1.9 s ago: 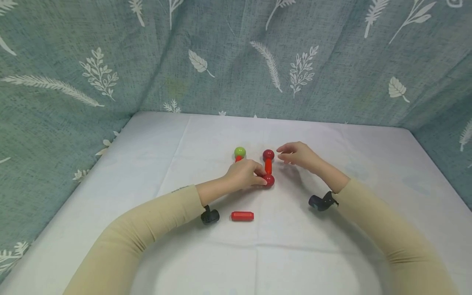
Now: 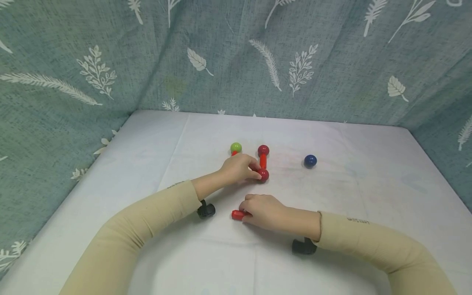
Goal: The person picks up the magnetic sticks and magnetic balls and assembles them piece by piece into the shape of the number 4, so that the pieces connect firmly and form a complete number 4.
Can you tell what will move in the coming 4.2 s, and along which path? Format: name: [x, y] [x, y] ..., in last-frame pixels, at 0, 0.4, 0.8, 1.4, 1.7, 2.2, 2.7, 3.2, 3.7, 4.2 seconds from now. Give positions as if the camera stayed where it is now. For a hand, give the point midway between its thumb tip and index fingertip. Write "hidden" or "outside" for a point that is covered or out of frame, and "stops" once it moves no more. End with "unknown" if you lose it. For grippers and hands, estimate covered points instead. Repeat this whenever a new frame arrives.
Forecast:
red magnetic stick: [242, 216] [250, 213] [265, 207] [267, 202] [268, 201] [266, 192] stops
right hand: [235, 217] [241, 214] [249, 211] [259, 203] [260, 203] [257, 192] stops

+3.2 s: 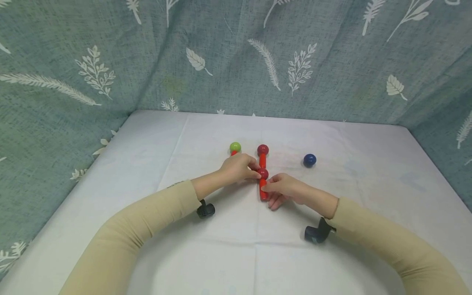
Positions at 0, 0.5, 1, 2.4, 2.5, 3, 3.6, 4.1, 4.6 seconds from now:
blue magnetic ball: [310, 161] [310, 161] [310, 161] [310, 161] [310, 161] [310, 161] [309, 160] [285, 193] [268, 213]
right hand: [255, 190] [253, 190] [254, 190] [254, 190] [257, 187] [297, 152] [296, 157] [273, 193] [257, 214]

